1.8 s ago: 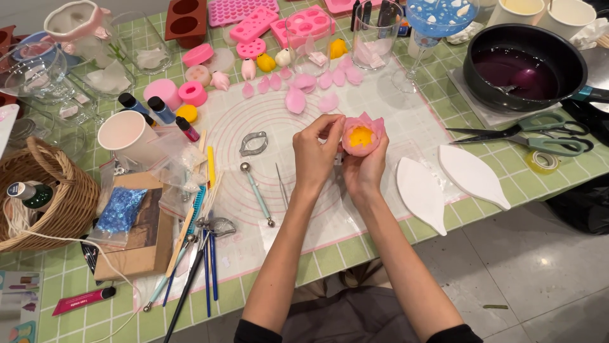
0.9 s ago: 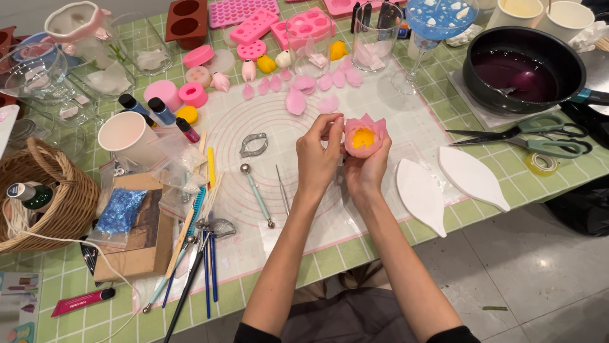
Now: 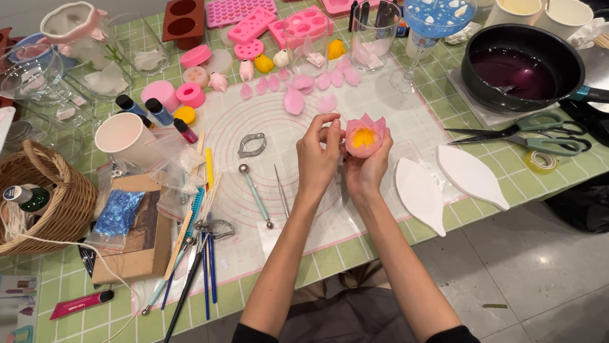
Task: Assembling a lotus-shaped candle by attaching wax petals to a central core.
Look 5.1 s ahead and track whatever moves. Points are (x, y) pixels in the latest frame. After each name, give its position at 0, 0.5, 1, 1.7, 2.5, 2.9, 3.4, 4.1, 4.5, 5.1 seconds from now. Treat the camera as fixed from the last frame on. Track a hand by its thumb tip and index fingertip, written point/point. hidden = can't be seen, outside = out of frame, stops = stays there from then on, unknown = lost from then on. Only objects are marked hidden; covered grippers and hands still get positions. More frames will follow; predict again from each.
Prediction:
pink lotus candle with yellow core: (364, 137) (361, 138) (360, 138) (363, 126) (352, 132) (359, 133) (357, 134) (358, 129) stops
left hand: (338, 121)/(339, 116) (345, 125)/(345, 116) (343, 126)/(343, 120) (363, 158)/(345, 111) (348, 157)/(343, 114) (352, 160)/(348, 116) (359, 163)/(347, 118) stops
right hand: (389, 129)/(364, 122) (382, 126)/(353, 122) (381, 125)/(354, 123) (386, 125)/(359, 112) (384, 123)/(343, 113) (383, 124)/(342, 113) (388, 125)/(349, 116) (382, 126)/(349, 114) (373, 125)/(344, 114) (380, 125)/(346, 114)

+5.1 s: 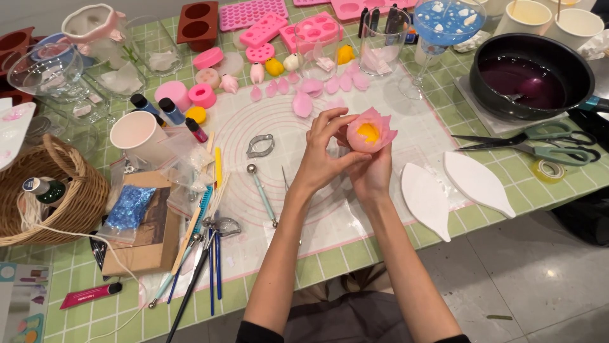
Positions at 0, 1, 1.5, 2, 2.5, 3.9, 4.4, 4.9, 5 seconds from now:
pink lotus candle with yellow core: (369, 131) (394, 145) (396, 148) (498, 178) (514, 179) (379, 140) stops
small pink wax petal: (255, 93) (279, 86) (288, 83) (513, 70) hidden (374, 116) hidden hidden hidden
left hand: (370, 162)/(356, 118) (246, 94)/(245, 88) (281, 91)/(289, 78) (489, 68)/(492, 62) (468, 73)/(472, 70) (367, 112)/(371, 106) (366, 115)/(372, 109) stops
right hand: (391, 129)/(357, 117) (404, 136)/(380, 130) (416, 137)/(385, 134) (515, 172)/(486, 158) (530, 174)/(504, 159) (401, 135)/(379, 127) (397, 135)/(375, 126) stops

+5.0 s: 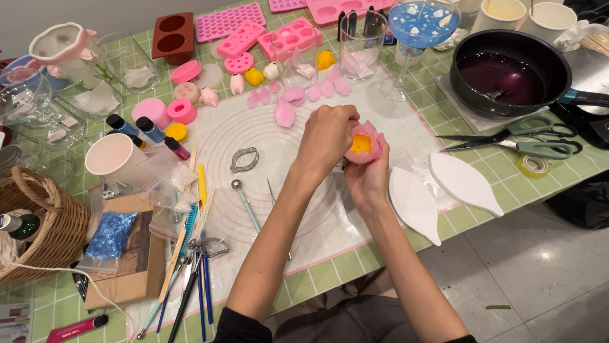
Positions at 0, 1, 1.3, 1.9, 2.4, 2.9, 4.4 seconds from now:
left hand: (348, 122)/(355, 116) (340, 120)/(342, 113) (341, 120)/(343, 113) (342, 121)/(342, 114) (333, 150)/(337, 116) (368, 169)/(344, 111) (371, 162)/(343, 109)
right hand: (383, 136)/(361, 129) (373, 128)/(348, 121) (374, 129)/(350, 122) (373, 129)/(350, 124) (379, 133)/(356, 127) (383, 133)/(359, 128) (388, 130)/(364, 123)

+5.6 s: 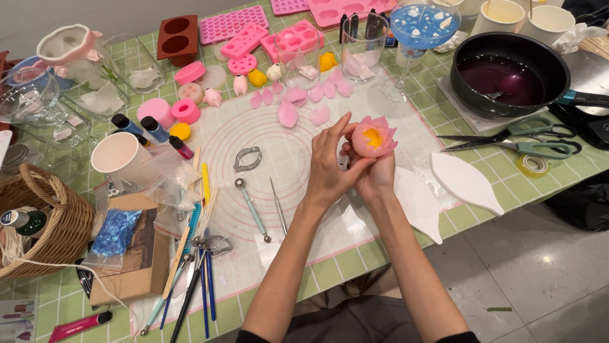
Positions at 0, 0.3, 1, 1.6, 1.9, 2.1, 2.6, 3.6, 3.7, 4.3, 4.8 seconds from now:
pink lotus candle with yellow core: (373, 138) (370, 138) (372, 137) (372, 138) (371, 137) (373, 137) (370, 133) (354, 123) (345, 118) stops
left hand: (374, 164)/(347, 112) (370, 163)/(344, 111) (371, 163)/(347, 111) (372, 164)/(345, 113) (371, 163)/(347, 112) (373, 164)/(348, 112) (369, 161)/(344, 110) (358, 144)/(321, 103) (351, 139)/(315, 101) (343, 137)/(330, 107) (342, 137)/(328, 106)
right hand: (378, 132)/(357, 128) (377, 132)/(356, 125) (382, 131)/(361, 127) (382, 132)/(358, 129) (384, 131)/(358, 129) (387, 131)/(359, 130) (384, 130)/(361, 122) (378, 127)/(348, 120) (378, 127)/(344, 120) (356, 135)/(347, 121) (350, 139)/(345, 119)

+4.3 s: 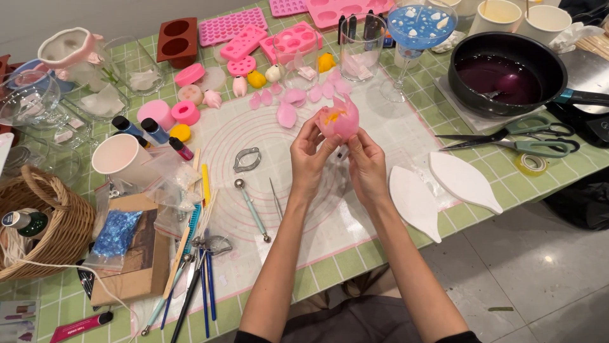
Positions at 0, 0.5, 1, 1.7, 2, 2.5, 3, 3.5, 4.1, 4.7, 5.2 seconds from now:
pink lotus candle with yellow core: (338, 120) (337, 119) (327, 120) (335, 120) (334, 120) (366, 137) (360, 148) (345, 154) (345, 150) (354, 147) (357, 147)
left hand: (340, 138)/(327, 109) (339, 138)/(326, 108) (312, 132)/(325, 117) (330, 137)/(331, 114) (335, 140)/(322, 108) (367, 163)/(353, 120) (345, 143)/(341, 126) (336, 137)/(333, 133) (329, 135)/(331, 130) (324, 131)/(327, 122) (260, 114)/(259, 105)
right hand: (353, 136)/(344, 122) (347, 140)/(342, 120) (348, 138)/(346, 120) (355, 137)/(347, 123) (371, 130)/(340, 124) (369, 140)/(352, 135) (370, 135)/(351, 129) (360, 133)/(337, 134) (359, 135)/(339, 132) (360, 137)/(337, 134) (368, 137)/(348, 131)

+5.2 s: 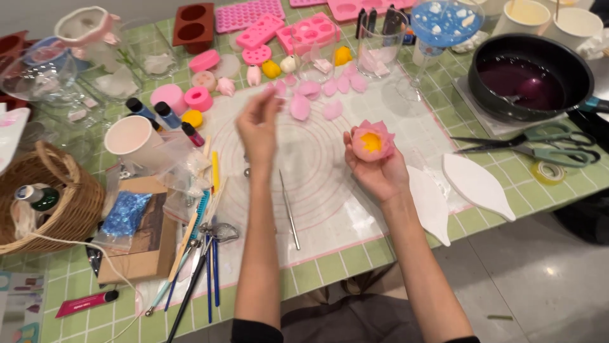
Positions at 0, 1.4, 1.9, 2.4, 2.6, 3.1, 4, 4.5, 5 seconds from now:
pink lotus candle with yellow core: (372, 141) (434, 163) (536, 198) (521, 197) (517, 195) (508, 187) (392, 172) (365, 159) (360, 153)
small pink wax petal: hidden (415, 63) hidden hidden hidden (490, 82) (389, 127) (354, 131) (352, 133)
left hand: (276, 101)/(276, 92) (406, 60)/(408, 50) (477, 76)/(482, 73) (470, 81)/(477, 77) (472, 79)/(478, 76) (471, 79)/(477, 75) (372, 120)/(373, 109) (348, 133)/(349, 127) (348, 136)/(349, 129)
right hand: (384, 132)/(364, 125) (456, 146)/(444, 137) (562, 186)/(551, 175) (545, 186)/(535, 173) (539, 182)/(528, 168) (531, 174)/(516, 159) (414, 154)/(382, 125) (385, 143)/(359, 126) (378, 141)/(356, 130)

